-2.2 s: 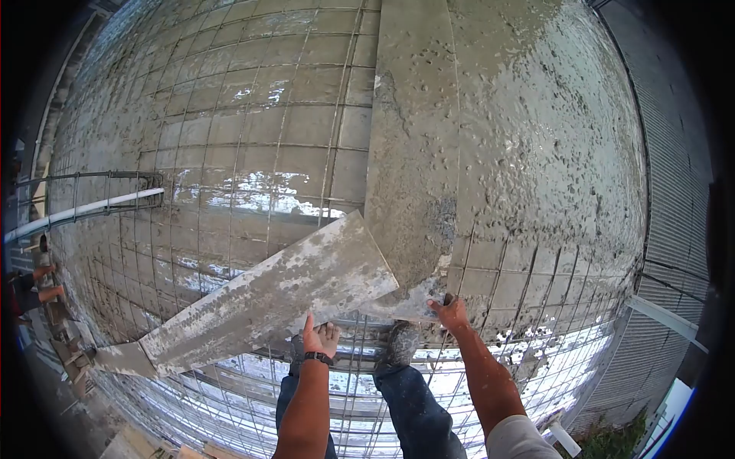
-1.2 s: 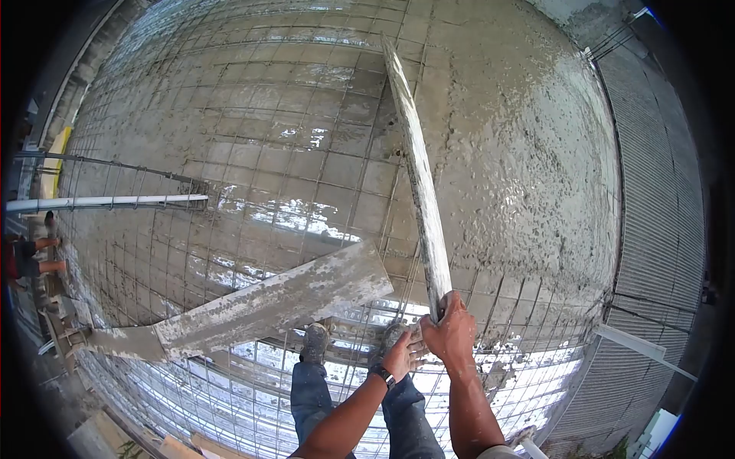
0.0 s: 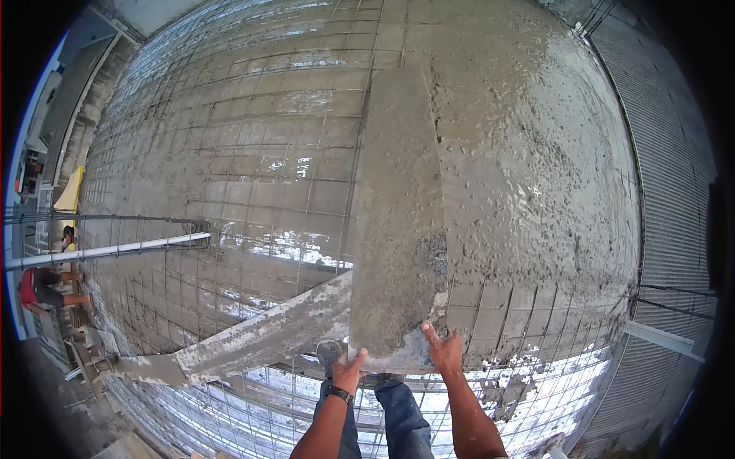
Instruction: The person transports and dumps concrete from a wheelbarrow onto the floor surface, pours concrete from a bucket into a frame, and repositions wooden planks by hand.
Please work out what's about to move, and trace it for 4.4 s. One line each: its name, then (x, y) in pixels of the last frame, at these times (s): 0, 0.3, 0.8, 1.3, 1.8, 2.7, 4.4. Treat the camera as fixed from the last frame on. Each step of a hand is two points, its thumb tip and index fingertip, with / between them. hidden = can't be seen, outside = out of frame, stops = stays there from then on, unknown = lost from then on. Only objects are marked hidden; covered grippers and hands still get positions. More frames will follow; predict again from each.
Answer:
wide plank coated in wet concrete: (400, 218) (398, 221) (363, 211) (390, 189) (399, 205) (420, 214) (389, 148)
long plank with white and grey patches: (281, 329) (281, 329) (281, 329) (281, 329) (281, 329) (309, 325) (285, 286)
left hand: (363, 352)/(362, 350) (361, 378)/(356, 376) (312, 326)/(313, 325) (354, 292)/(349, 290) (335, 295)/(319, 281) (327, 287)/(316, 293) outside
right hand: (427, 326)/(438, 324) (430, 350)/(442, 351) (367, 320)/(383, 327) (410, 275)/(417, 290) (417, 273)/(418, 281) (440, 272)/(444, 279) outside/(392, 457)

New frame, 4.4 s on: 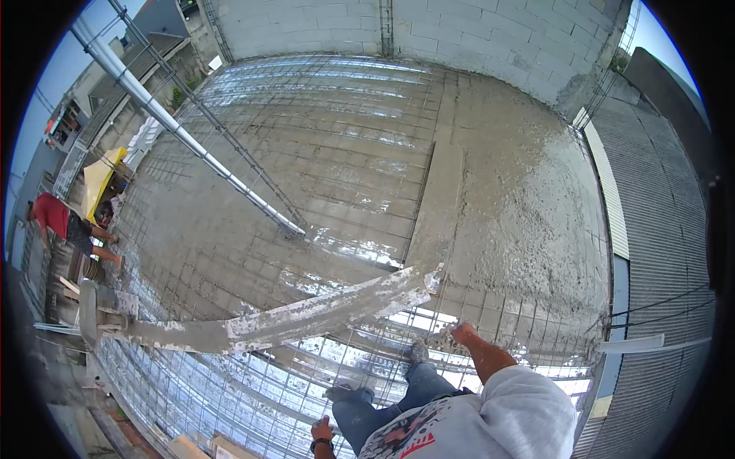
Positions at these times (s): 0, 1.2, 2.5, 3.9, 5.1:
left hand: (334, 427)/(325, 418) outside (110, 423)/(115, 427) (65, 345)/(65, 343) (61, 325)/(61, 325)
right hand: (450, 328)/(454, 331) (162, 349)/(165, 348) (77, 361)/(80, 359) (72, 338)/(75, 341) (71, 334)/(73, 336)

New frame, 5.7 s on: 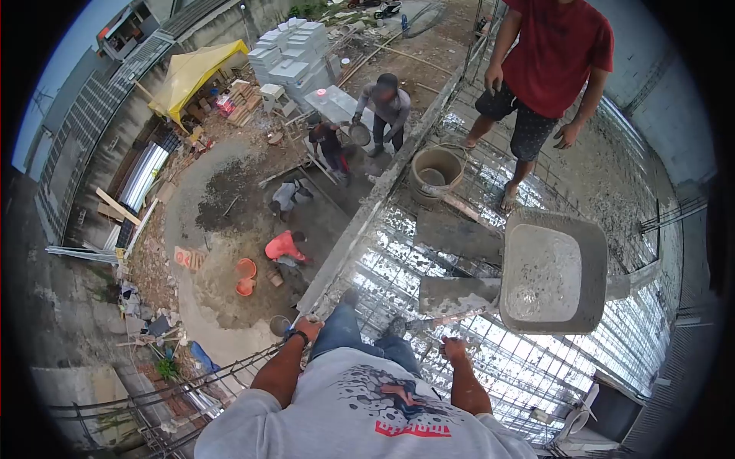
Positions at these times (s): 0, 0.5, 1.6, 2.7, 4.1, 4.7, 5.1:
left hand: (319, 324)/(316, 323) (300, 273)/(298, 268) (339, 265)/(343, 257) (368, 251)/(370, 242) (314, 245)/(308, 240) (324, 257)/(321, 252) (357, 246)/(352, 240)
right hand: (443, 337)/(443, 340) (414, 323)/(415, 329) (412, 322)/(408, 331) (411, 317)/(410, 324) (417, 315)/(414, 322) (431, 316)/(423, 325) (425, 337)/(421, 341)

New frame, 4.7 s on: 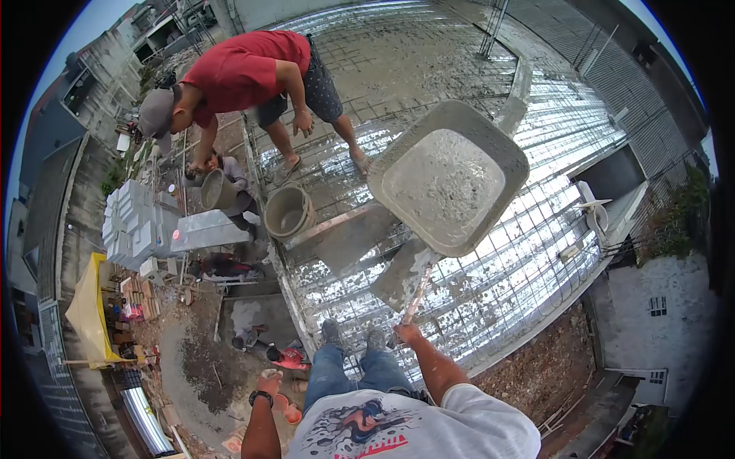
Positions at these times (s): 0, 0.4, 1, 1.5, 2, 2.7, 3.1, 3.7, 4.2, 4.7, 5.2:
left hand: (280, 375)/(276, 373) (285, 350)/(279, 348) (287, 376)/(278, 372) (282, 377)/(275, 371) (284, 397)/(275, 389) (285, 424)/(284, 424) (287, 425)/(282, 423) (279, 412)/(276, 411) (275, 407)/(272, 403) (275, 409)/(274, 408) (281, 411)/(278, 411)
right hand: (393, 326)/(397, 335) (409, 339)/(411, 344) (395, 323)/(398, 326) (394, 332)/(401, 334) (397, 346)/(403, 350) (356, 354)/(361, 355) (357, 360)/(364, 359) (362, 361)/(369, 362) (361, 367)/(372, 366) (364, 371)/(371, 372) (361, 372)/(368, 373)

